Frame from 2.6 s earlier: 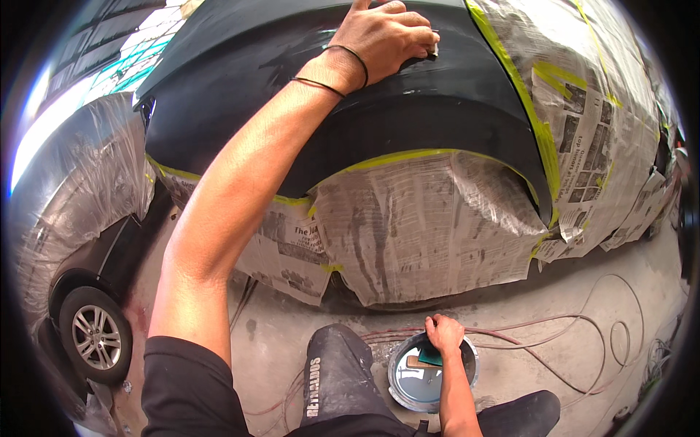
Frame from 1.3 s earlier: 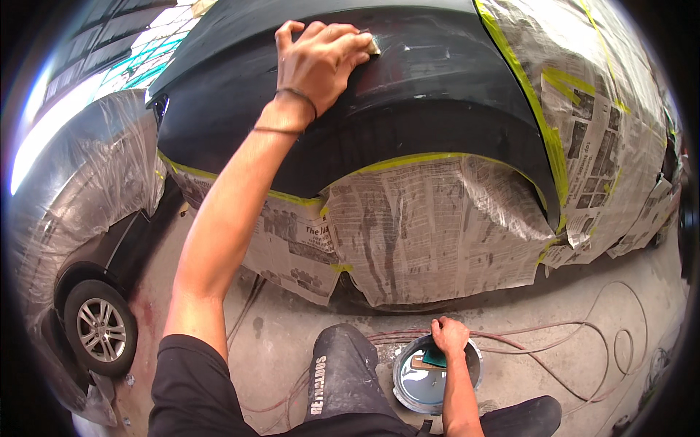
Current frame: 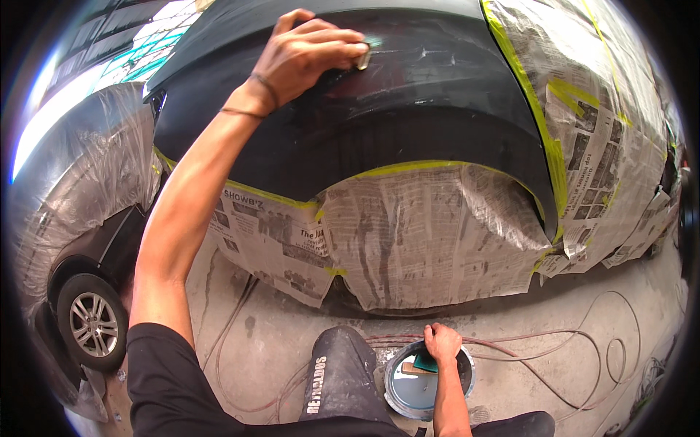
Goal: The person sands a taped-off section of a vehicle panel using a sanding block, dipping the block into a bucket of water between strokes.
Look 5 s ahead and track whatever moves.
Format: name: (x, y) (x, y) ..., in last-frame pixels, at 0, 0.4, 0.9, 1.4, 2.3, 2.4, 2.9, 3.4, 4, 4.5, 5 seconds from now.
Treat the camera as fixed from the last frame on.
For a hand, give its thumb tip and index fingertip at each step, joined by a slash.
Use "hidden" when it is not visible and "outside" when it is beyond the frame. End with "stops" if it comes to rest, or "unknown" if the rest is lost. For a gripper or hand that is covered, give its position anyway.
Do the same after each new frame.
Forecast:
tan sanding block with sandpaper: (360, 55) (348, 54) (342, 55) (291, 101) (395, 77) (404, 85) (390, 77) (381, 52) (395, 66) (377, 43) (406, 50)
left hand: (355, 57)/(367, 52) (344, 58)/(356, 56) (341, 60)/(355, 51) (300, 121)/(303, 101) (233, 89)/(217, 70) (232, 86)/(214, 68) (229, 90)/(213, 75) stops
right hand: (428, 327)/(433, 330) (428, 327)/(433, 331) (427, 327)/(432, 331) (432, 312)/(435, 310) (411, 101)/(401, 77) (415, 102)/(404, 82) (397, 82)/(388, 68) (397, 59)/(385, 49) (409, 79)/(396, 66) (392, 55)/(377, 42) (418, 63)/(404, 49)

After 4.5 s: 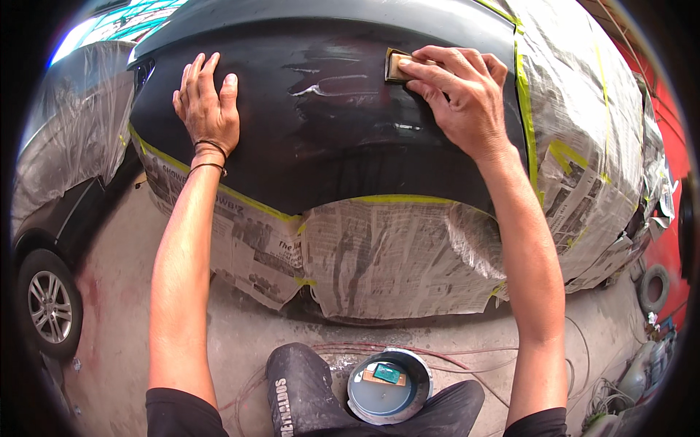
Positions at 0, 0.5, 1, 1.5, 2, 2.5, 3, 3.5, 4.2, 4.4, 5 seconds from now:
tan sanding block with sandpaper: (404, 68) (431, 83) (386, 67) (355, 66) (388, 94) (359, 52) (379, 58) (464, 88) (359, 95) (389, 96) (318, 123)
right hand: (415, 83)/(405, 67) (438, 99)/(430, 82) (401, 83)/(389, 69) (376, 78)/(364, 63) (402, 105)/(389, 94) (372, 64)/(361, 51) (393, 73)/(385, 61) (469, 105)/(468, 89) (347, 118)/(356, 89) (376, 117)/(388, 93) (314, 152)/(315, 127)

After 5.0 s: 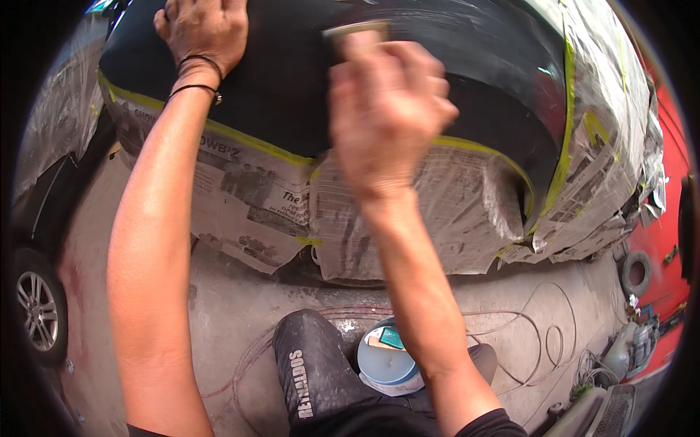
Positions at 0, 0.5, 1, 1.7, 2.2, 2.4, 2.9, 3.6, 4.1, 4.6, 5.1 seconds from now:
tan sanding block with sandpaper: (359, 43) (359, 59) (413, 53) (491, 65) (463, 78) (503, 61) (463, 59) (449, 57) (507, 85) (535, 111) (481, 80)
right hand: (348, 78)/(357, 46) (345, 92)/(355, 63) (394, 82)/(416, 54) (469, 68)/(492, 55) (442, 86)/(465, 70) (481, 60)/(502, 51) (438, 65)/(462, 51) (429, 70)/(455, 53) (485, 87)/(507, 79) (519, 105)/(536, 104) (459, 88)/(483, 74)

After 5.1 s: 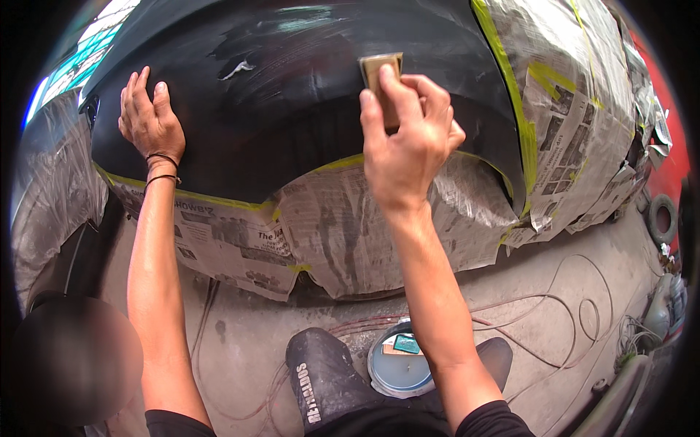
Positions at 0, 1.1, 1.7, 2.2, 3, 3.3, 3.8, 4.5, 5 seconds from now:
tan sanding block with sandpaper: (383, 82) (417, 78) (345, 77) (415, 74) (311, 97) (490, 98) (446, 68) (430, 37) (380, 29)
right hand: (363, 99)/(382, 75) (440, 83)/(413, 79) (391, 74)/(350, 73) (434, 79)/(405, 77) (335, 104)/(316, 103) (492, 112)/(486, 100) (461, 89)/(453, 72) (432, 58)/(435, 36) (364, 45)/(381, 30)

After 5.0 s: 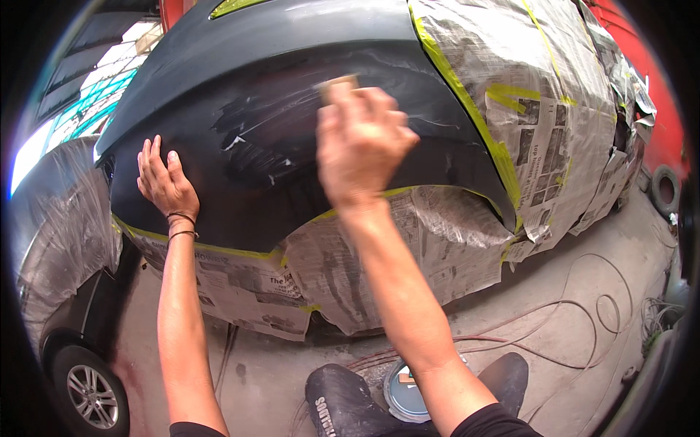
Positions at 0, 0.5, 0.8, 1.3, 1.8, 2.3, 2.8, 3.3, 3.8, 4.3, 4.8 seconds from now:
tan sanding block with sandpaper: (340, 93) (305, 134) (396, 128) (328, 140) (424, 137) (376, 141) (400, 133) (356, 107) (293, 109) (342, 86) (323, 102)
right hand: (330, 110)/(341, 94) (311, 151)/(318, 124) (376, 143)/(395, 124) (326, 163)/(337, 136) (407, 143)/(427, 129) (365, 157)/(380, 137) (387, 151)/(399, 132) (342, 116)/(357, 100) (286, 131)/(292, 111) (340, 108)/(344, 87) (348, 107)/(329, 100)

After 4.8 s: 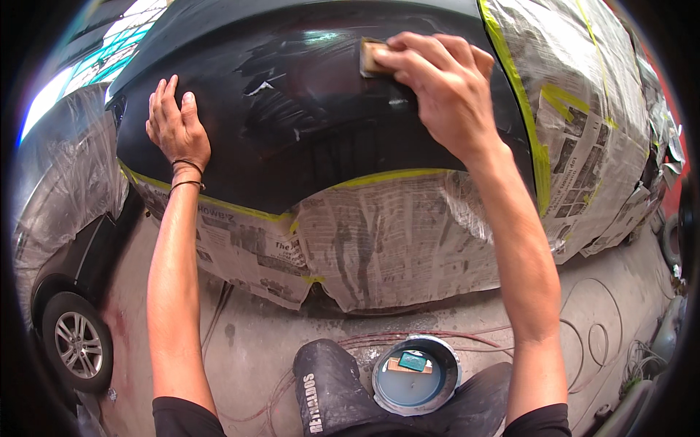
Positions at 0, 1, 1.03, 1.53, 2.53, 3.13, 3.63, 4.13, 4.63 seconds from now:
tan sanding block with sandpaper: (380, 59) (347, 49) (350, 50) (363, 45) (365, 44) (370, 45) (371, 49) (363, 42) (398, 47)
right hand: (405, 71)/(387, 58) (379, 52)/(352, 46) (386, 53)/(360, 45) (392, 51)/(366, 41) (393, 65)/(365, 52) (389, 69)/(368, 50) (386, 71)/(368, 52) (384, 66)/(365, 46) (411, 57)/(385, 49)

